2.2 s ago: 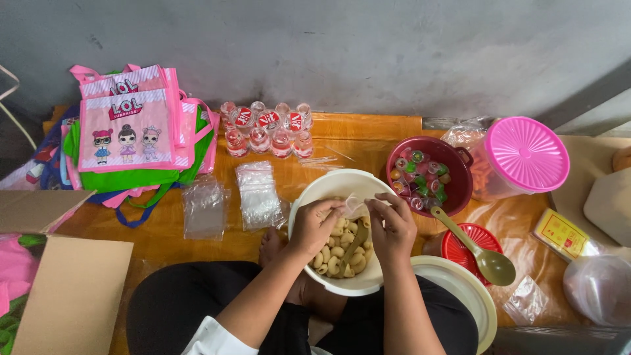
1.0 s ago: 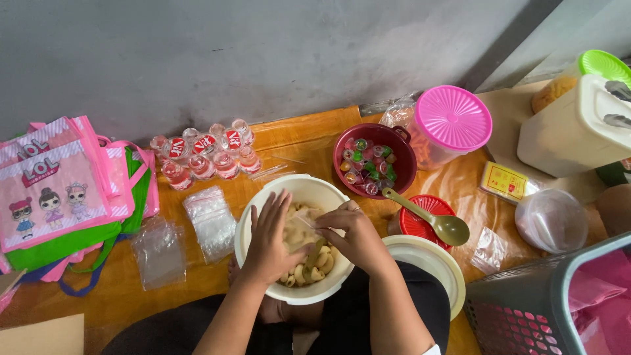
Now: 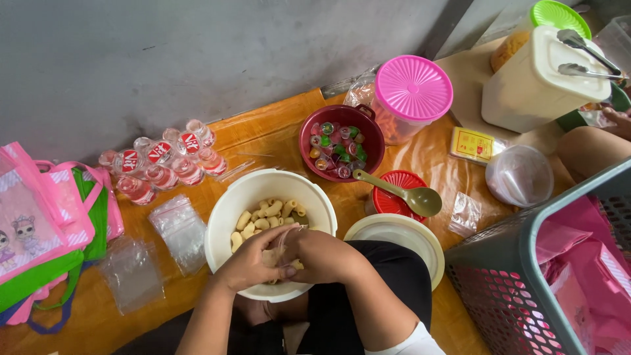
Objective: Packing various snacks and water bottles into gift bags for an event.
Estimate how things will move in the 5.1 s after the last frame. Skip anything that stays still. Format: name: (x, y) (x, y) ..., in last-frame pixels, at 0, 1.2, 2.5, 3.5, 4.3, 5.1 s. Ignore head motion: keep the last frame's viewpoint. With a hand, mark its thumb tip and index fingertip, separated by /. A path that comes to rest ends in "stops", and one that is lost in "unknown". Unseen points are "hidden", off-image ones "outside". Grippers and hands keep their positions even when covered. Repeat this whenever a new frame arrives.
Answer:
small clear zip bag: (280, 247) (252, 224) (227, 240) (251, 233) (231, 229) (229, 230)
olive green plastic spoon: (294, 244) (294, 244) (301, 231) (343, 204) (275, 215) (316, 221)
left hand: (299, 274)/(298, 226) (271, 248)/(262, 202) (253, 250)/(211, 206) (273, 246)/(240, 207) (251, 229)/(220, 205) (250, 232)/(216, 204)
right hand: (286, 277)/(281, 271) (306, 229)/(304, 223) (289, 228)/(296, 230) (409, 201)/(379, 202) (278, 235)/(276, 229) (329, 191)/(321, 201)

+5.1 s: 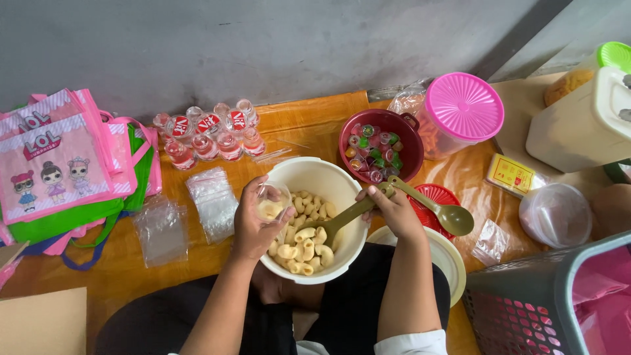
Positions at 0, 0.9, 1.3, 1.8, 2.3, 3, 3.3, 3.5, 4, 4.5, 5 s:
small clear zip bag: (272, 204) (279, 206) (283, 207) (288, 209) (274, 206) (272, 207) (273, 208) (275, 208) (288, 213) (282, 206) (272, 211)
olive green plastic spoon: (348, 215) (363, 191) (369, 191) (348, 208) (319, 214) (356, 216) (358, 202) (362, 197) (350, 216) (331, 192) (326, 222)
left hand: (291, 210)/(265, 178) (298, 217)/(273, 182) (302, 220)/(278, 183) (306, 222)/(282, 185) (294, 211)/(271, 181) (292, 213)/(270, 183) (292, 214)/(270, 183) (294, 217)/(272, 184) (304, 226)/(284, 187) (295, 212)/(287, 190) (283, 205)/(270, 193)
right hand: (370, 188)/(359, 196) (408, 170)/(391, 181) (425, 170)/(401, 181) (375, 250)/(367, 232) (312, 215)/(317, 220) (379, 184)/(368, 198) (400, 171)/(383, 185) (412, 170)/(391, 183) (395, 257)/(371, 238) (338, 209)/(336, 205) (316, 220)/(331, 230)

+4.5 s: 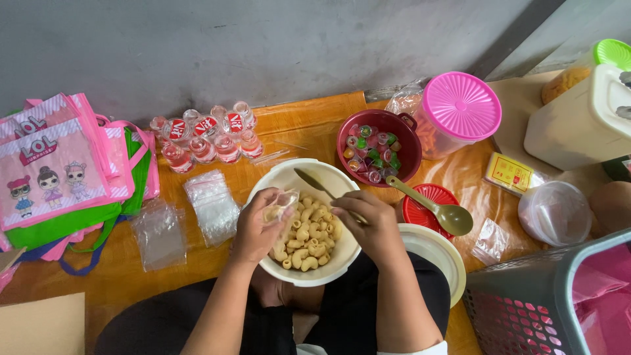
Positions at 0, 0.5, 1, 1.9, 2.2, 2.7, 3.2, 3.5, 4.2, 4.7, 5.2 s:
olive green plastic spoon: (327, 193) (323, 224) (340, 236) (372, 211) (352, 225) (340, 199) (324, 221) (340, 233) (358, 207) (363, 194) (345, 223)
left hand: (293, 213)/(284, 192) (280, 207)/(267, 195) (288, 216)/(262, 184) (302, 232)/(282, 192) (303, 229)/(282, 192) (296, 216)/(286, 194) (287, 211)/(273, 209) (284, 210)/(271, 201) (288, 217)/(268, 192) (293, 223)/(270, 194) (298, 226)/(281, 191)
right hand: (334, 210)/(333, 206) (313, 221)/(329, 232) (341, 222)/(340, 229) (445, 213)/(406, 219) (382, 270)/(365, 247) (342, 213)/(339, 208) (315, 221)/(326, 236) (339, 214)/(335, 224) (400, 177)/(381, 193) (422, 174)/(392, 185) (356, 277)/(355, 239)

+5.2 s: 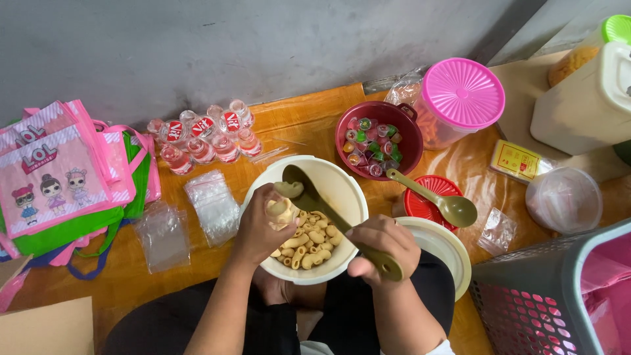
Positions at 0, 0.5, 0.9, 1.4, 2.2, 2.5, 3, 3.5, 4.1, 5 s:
small clear zip bag: (281, 212) (280, 210) (277, 208) (287, 219) (291, 231) (294, 216) (298, 218) (295, 233) (294, 224) (295, 222)
olive green plastic spoon: (337, 220) (342, 208) (320, 196) (310, 244) stops
left hand: (296, 223)/(277, 188) (299, 225)/(276, 193) (291, 217)/(280, 196) (304, 244)/(294, 191) (290, 236)/(309, 202) (302, 242)/(289, 182) (310, 223)/(307, 191) (298, 211)/(307, 210) (308, 221)/(303, 208) (300, 207)/(298, 201)
right hand: (351, 275)/(351, 235) (362, 258)/(357, 235) (321, 229)/(319, 213) (295, 226)/(292, 220) (303, 242)/(298, 228) (305, 215)/(303, 208) (303, 223)/(304, 200) (311, 225)/(311, 214) (311, 220)/(312, 209) (318, 207)/(318, 203)

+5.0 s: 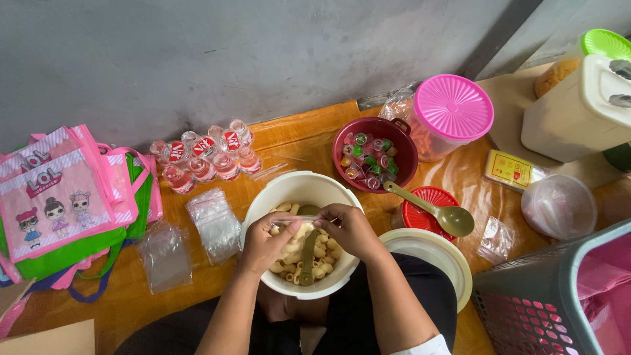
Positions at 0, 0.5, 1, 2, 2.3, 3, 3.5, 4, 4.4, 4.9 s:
small clear zip bag: (295, 238) (294, 237) (296, 229) (297, 235) (296, 236) (289, 230) (286, 229) (301, 219) (283, 211) (228, 236)
left hand: (300, 223)/(297, 217) (302, 227)/(302, 219) (289, 219)/(295, 214) (293, 222)/(295, 223) (292, 222)/(293, 225) (274, 215)/(277, 219) (267, 213)/(271, 217) (305, 237)/(297, 207) (281, 223)/(277, 206) (170, 229)/(157, 225)
right hand: (317, 223)/(317, 218) (312, 224)/(312, 219) (310, 221)/(311, 217) (301, 223)/(303, 223) (301, 224)/(303, 222) (306, 230)/(310, 228) (315, 229)/(321, 230) (331, 197)/(328, 203) (327, 198)/(326, 187) (332, 195)/(329, 181)

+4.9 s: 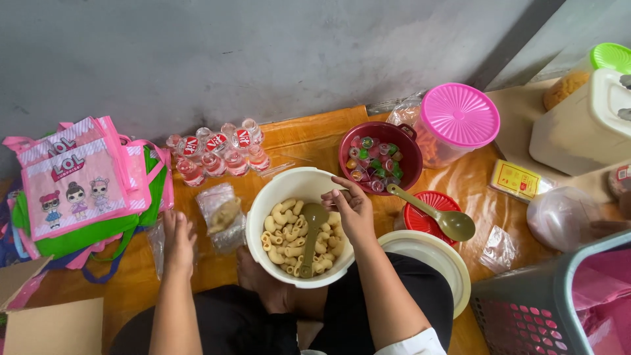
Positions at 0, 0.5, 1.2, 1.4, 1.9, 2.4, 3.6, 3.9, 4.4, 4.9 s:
white tub of macaroni snacks: (303, 229) (303, 229) (303, 229) (303, 229) hidden hidden (307, 230) (302, 241) (488, 174) (529, 200)
round cream lid: (427, 263) (427, 263) (415, 251) (440, 231) (321, 237) (312, 221) (305, 229) (300, 237) (490, 169) (559, 167)
left hand: (181, 214)/(170, 211) (222, 255)/(218, 244) unknown
right hand: (335, 191)/(333, 178) (436, 217)/(441, 221) (443, 259)/(449, 245) (479, 246)/(481, 234) (371, 201)/(371, 192) (333, 186)/(337, 162) (350, 245)/(335, 239) (347, 263)/(332, 251) (516, 267)/(510, 221) (532, 202)/(532, 197)

